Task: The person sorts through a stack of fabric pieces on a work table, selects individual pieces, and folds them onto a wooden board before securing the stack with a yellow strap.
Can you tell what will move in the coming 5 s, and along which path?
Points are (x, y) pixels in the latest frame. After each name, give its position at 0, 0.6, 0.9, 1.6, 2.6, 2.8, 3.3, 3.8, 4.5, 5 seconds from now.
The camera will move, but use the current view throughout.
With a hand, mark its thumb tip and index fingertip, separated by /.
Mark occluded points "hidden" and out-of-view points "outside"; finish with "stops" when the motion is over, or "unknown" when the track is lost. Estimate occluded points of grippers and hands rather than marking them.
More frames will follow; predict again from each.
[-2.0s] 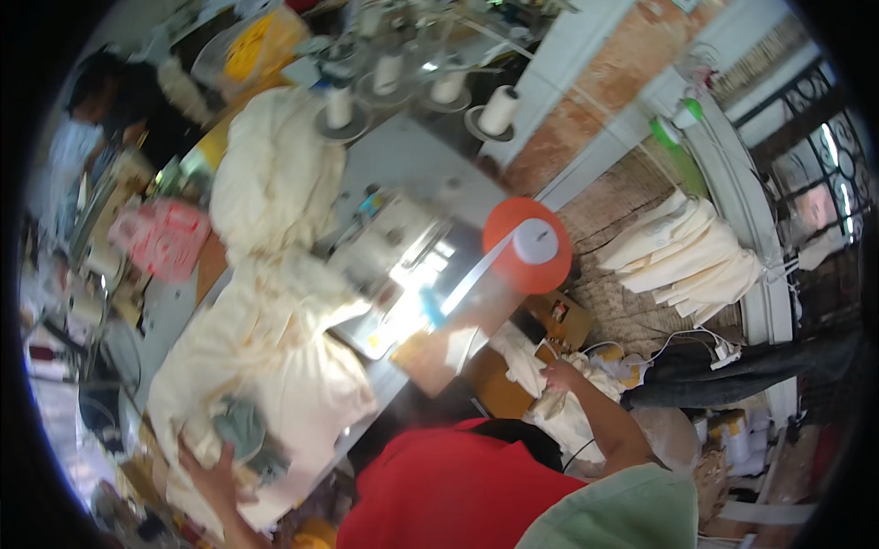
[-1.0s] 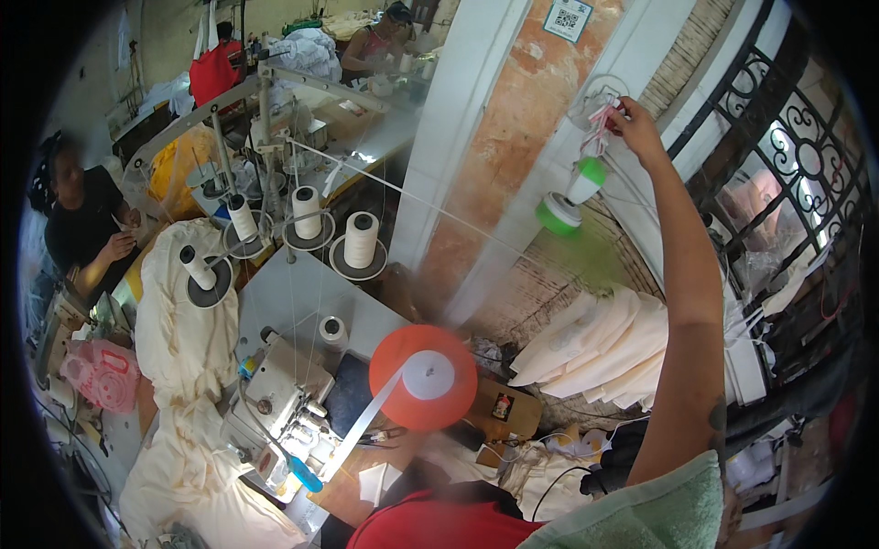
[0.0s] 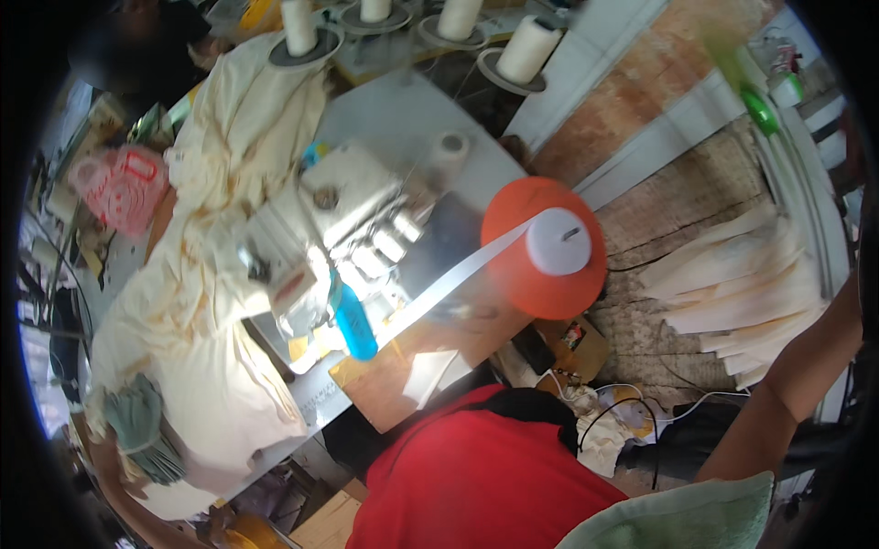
cream and beige fabric pieces: hidden (102, 434) (112, 441) hidden (175, 478) (174, 480) (169, 480) (169, 469) (169, 463) (196, 486)
stack of cream fabric pieces: hidden (97, 417) (108, 422) (110, 428) (192, 448) (193, 452) (198, 448) (192, 434) (207, 442) (207, 442)
large stack of green fabric pieces: (135, 416) (140, 430) (156, 433) (151, 448) (222, 480) (224, 483) (228, 477) stops
small white fabric piece: hidden hidden hidden hidden hidden hidden hidden (82, 372) (169, 389) (193, 386)
thin cream fabric tie strip: hidden hidden hidden (145, 444) (227, 442) (225, 443) (200, 459) (211, 437) (213, 437) (166, 471)
left hand: (117, 442)/(95, 422) (128, 435)/(91, 428) (149, 449)/(106, 439) (121, 435)/(108, 428) (217, 469)/(184, 468) (207, 479)/(187, 470) (206, 463)/(188, 464) (193, 456)/(179, 451) (178, 459)/(172, 454) (146, 456)/(141, 448)

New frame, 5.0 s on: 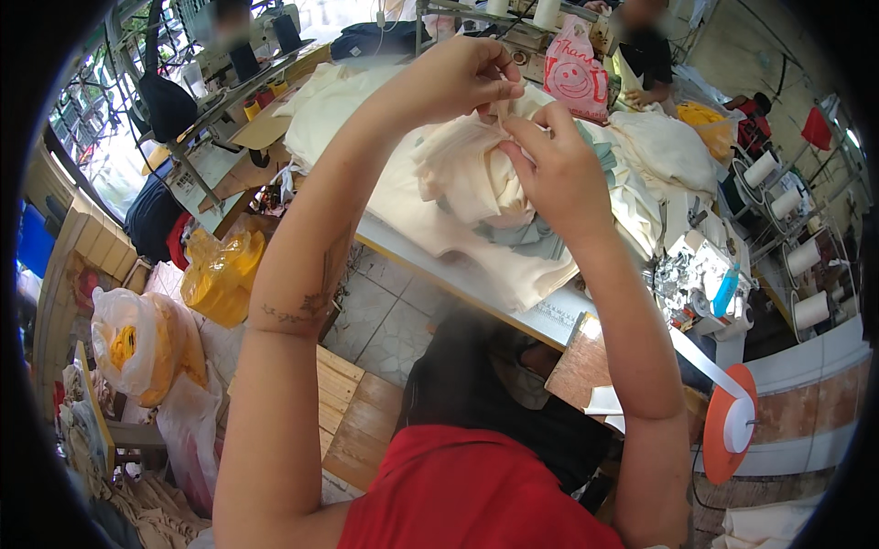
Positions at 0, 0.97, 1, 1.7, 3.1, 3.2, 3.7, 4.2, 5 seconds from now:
cream and beige fabric pieces: (460, 151) (511, 123) (514, 122) (514, 117) (477, 116) (454, 106) (426, 92) (398, 86) (389, 80)
stack of cream fabric pieces: (488, 185) (547, 161) (547, 163) (556, 146) (534, 171) (518, 166) (512, 160) stops
large stack of green fabric pieces: (597, 154) (597, 154) (597, 154) (572, 202) hidden hidden (451, 134) stops
small white fabric piece: (612, 159) (615, 207) (607, 210) hidden hidden hidden hidden hidden hidden
thin cream fabric tie strip: (503, 110) hidden hidden hidden hidden hidden (548, 260) stops
left hand: (517, 88)/(509, 85) (528, 147)/(506, 117) (535, 161)/(506, 118) (514, 166)/(498, 104) (467, 136)/(441, 112) (447, 119)/(436, 113) (412, 81)/(410, 87) (443, 128)/(408, 79) (389, 85)/(379, 61)
right hand: (514, 145)/(515, 129) (592, 192)/(601, 189) (584, 200)/(596, 195) (534, 218)/(557, 194) (536, 180)/(568, 176) stops

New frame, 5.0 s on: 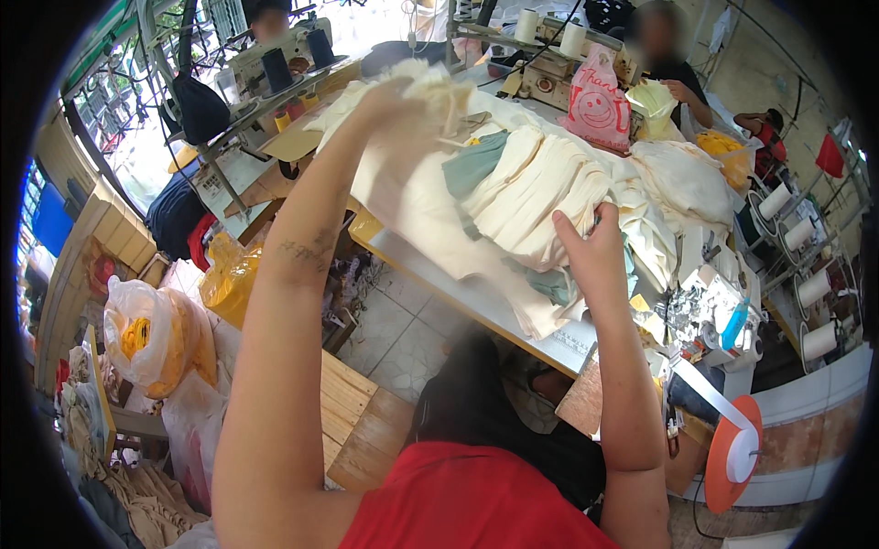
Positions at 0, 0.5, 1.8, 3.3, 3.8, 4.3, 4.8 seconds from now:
cream and beige fabric pieces: (423, 104) (412, 127) stops
stack of cream fabric pieces: (538, 195) (545, 198) (553, 206) (532, 189) (388, 117) (435, 82) (448, 110)
left hand: (423, 110)/(414, 84) (490, 150)/(479, 156) (525, 179)/(517, 175) (529, 189)/(525, 168) (356, 103)/(386, 94) (443, 103)/(417, 86) (475, 135)/(464, 100)
right hand: (561, 215)/(587, 210) (564, 217)/(585, 212) (567, 223)/(590, 214) (585, 238)/(582, 227) (577, 238)/(579, 229) stops

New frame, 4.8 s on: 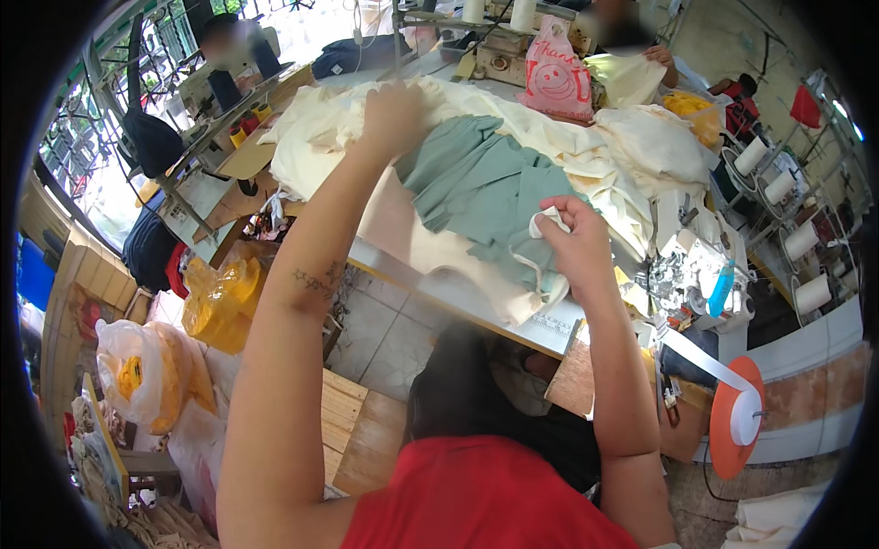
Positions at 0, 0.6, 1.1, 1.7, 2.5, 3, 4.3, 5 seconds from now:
small bunch of green fabric pieces: (522, 220) (522, 220) (522, 220) (522, 220) (522, 220) (522, 220) (583, 240) (567, 223)
small white fabric piece: (547, 222) (651, 252) (598, 327) (601, 346) stops
thin cream fabric tie strip: (529, 268) (529, 268) (536, 273) (546, 281) (598, 284) (591, 300) hidden (572, 323)
left hand: (429, 124)/(414, 90) (478, 171)/(474, 167) (525, 290)/(527, 282) (528, 280)/(537, 269) (506, 203)/(503, 193) (533, 273)/(552, 226) (548, 237)/(514, 203) (517, 142)/(509, 141)
right hand: (541, 219)/(543, 209) (684, 198)/(676, 183) (635, 313)/(636, 307) (619, 351)/(621, 344) (636, 269)/(612, 287) (616, 317)/(604, 322) (566, 276)/(594, 244) (593, 206)/(586, 203)

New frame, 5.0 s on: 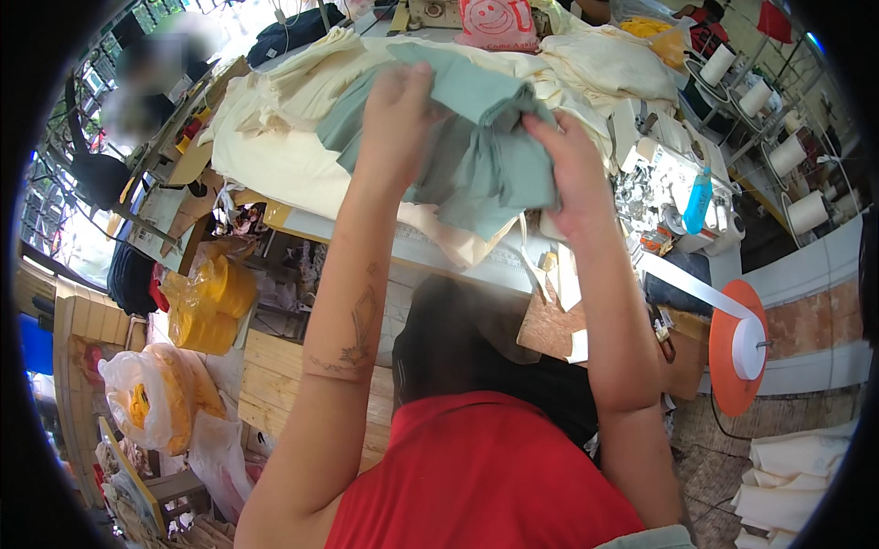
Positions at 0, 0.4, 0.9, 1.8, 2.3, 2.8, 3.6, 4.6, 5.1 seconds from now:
small bunch of green fabric pieces: (488, 144) (467, 159) (510, 181) (510, 175) (506, 167) (370, 247) (349, 391) (335, 388) (335, 388)
small bunch of green fabric pieces: hidden (533, 165) (533, 165) (533, 165) (533, 165) (533, 165) (533, 165) (533, 165) (515, 178)
thin cream fabric tie strip: (527, 258) hidden hidden (541, 238) (541, 242) (546, 226) (552, 204) (548, 217) (538, 219)
left hand: (428, 74)/(425, 77) (426, 83)/(425, 68) (499, 167)/(498, 144) (495, 178)/(483, 155) (511, 202)/(495, 169) (362, 254)/(373, 220) (333, 389)/(333, 392) (507, 224)/(514, 168) (476, 193)/(480, 154)
right hand: (525, 123)/(522, 123) (508, 184)/(498, 184) (531, 180)/(520, 175) (527, 240)/(533, 226) (530, 232)/(534, 228) (527, 224)/(531, 218) (563, 208)/(569, 211) (562, 228)/(566, 233) (531, 229)/(544, 220)

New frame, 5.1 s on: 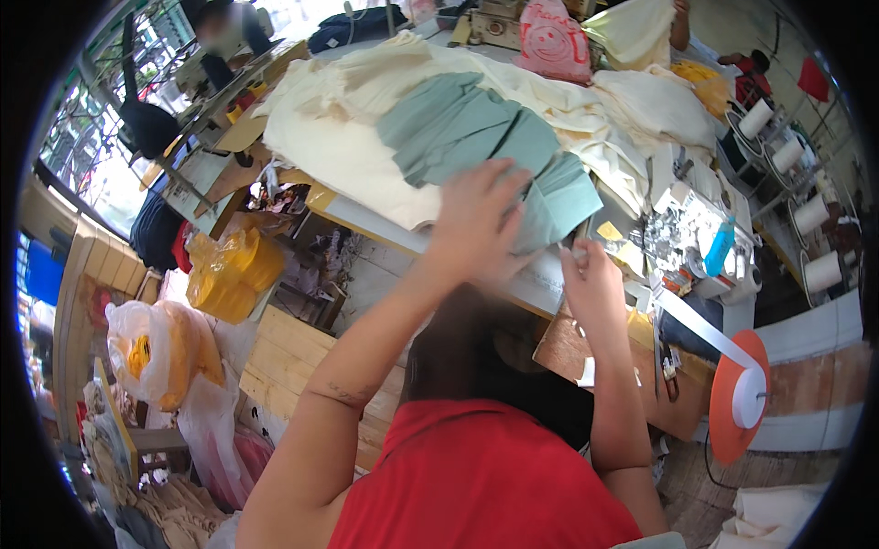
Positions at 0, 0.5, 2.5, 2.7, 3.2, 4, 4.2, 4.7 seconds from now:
small bunch of green fabric pieces: (552, 203) (553, 200) (567, 231) (549, 308) (406, 390) (387, 399) (385, 397) (376, 388)
thin cream fabric tie strip: (570, 244) (547, 291) (547, 291) (547, 291) (547, 291) hidden hidden hidden
left hand: (517, 210)/(526, 175) (510, 212)/(514, 193) (517, 250)/(522, 217) (495, 337)/(501, 299) (386, 410)/(392, 397) (372, 423)/(370, 420) (373, 419)/(370, 417) (357, 406)/(331, 402)
right hand: (561, 253)/(575, 247) (545, 229)/(560, 220) (580, 245)/(591, 207) (566, 303)/(583, 270) (394, 367)/(405, 357) (385, 382)/(394, 374) (386, 381)/(394, 369) (383, 374)/(392, 361)

